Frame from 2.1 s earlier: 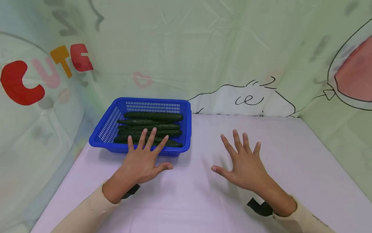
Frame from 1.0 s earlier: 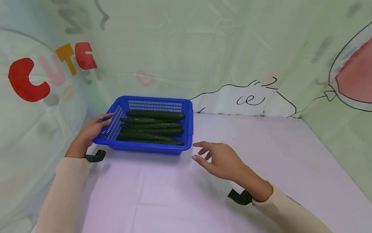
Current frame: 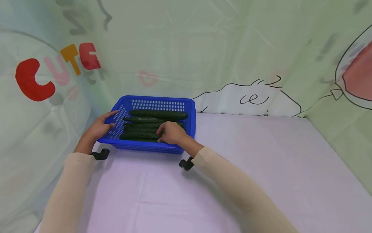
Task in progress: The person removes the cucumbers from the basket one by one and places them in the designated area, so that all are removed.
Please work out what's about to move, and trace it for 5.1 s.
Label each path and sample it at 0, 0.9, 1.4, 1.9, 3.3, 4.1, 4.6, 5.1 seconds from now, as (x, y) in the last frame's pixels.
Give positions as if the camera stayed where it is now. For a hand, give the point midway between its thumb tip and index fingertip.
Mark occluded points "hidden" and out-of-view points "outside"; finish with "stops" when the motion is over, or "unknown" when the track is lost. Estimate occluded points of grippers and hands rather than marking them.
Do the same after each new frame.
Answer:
dark green cucumber: (152, 139) (152, 139) (152, 139) (152, 139) (150, 136) (150, 130) (153, 127) (162, 124)
right hand: (166, 137) (167, 141) (166, 141) (164, 141) (164, 133) (165, 128) (169, 123) (180, 123)

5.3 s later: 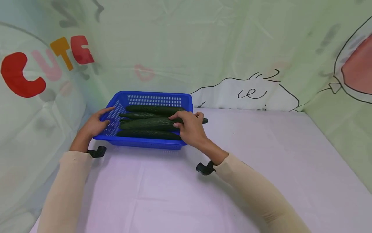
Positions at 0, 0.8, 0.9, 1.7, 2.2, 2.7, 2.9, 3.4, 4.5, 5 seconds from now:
dark green cucumber: (162, 122) (183, 120) (186, 119) (204, 116) (216, 111) (227, 107) (232, 106) (234, 106) (230, 115) (229, 115)
right hand: (181, 121) (201, 119) (205, 118) (221, 115) (233, 111) (244, 107) (248, 106) (248, 106) (243, 114) (242, 115)

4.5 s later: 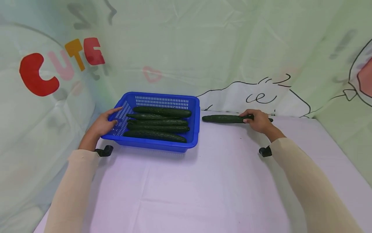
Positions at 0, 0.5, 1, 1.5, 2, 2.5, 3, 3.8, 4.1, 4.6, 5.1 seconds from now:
right hand: (250, 118) (250, 119) (250, 120) (250, 120) (250, 120) (249, 111) (233, 110) (192, 130) (179, 132) (171, 131) (174, 134)

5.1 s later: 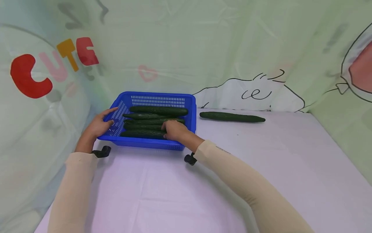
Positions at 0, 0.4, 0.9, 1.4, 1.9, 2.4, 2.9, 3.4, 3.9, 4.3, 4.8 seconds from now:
dark green cucumber: (152, 133) (151, 133) (151, 134) (151, 134) (151, 131) (151, 130) (151, 129) (151, 128) (152, 127) stops
right hand: (171, 133) (173, 135) (172, 136) (171, 135) (168, 128) (166, 127) (165, 130) (164, 128) (164, 126) (164, 125) (166, 122)

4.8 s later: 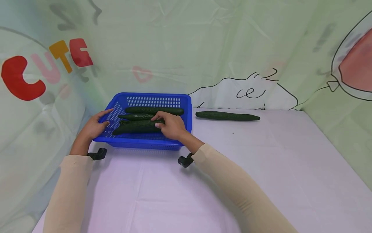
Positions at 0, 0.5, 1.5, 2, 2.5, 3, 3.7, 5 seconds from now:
dark green cucumber: (147, 126) (146, 120) (151, 117) (162, 120) (180, 120) (198, 119) (221, 117) (229, 119)
right hand: (162, 122) (164, 117) (172, 115) (184, 118) (204, 120) (222, 119) (244, 119) (248, 119)

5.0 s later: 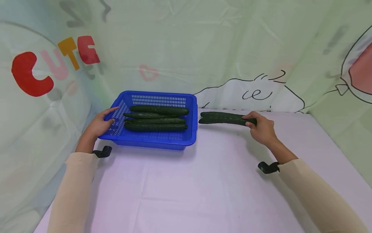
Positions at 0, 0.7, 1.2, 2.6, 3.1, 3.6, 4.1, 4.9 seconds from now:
right hand: (254, 120) (249, 118) (249, 119) (249, 121) (243, 118) (222, 113) (198, 112) (190, 110)

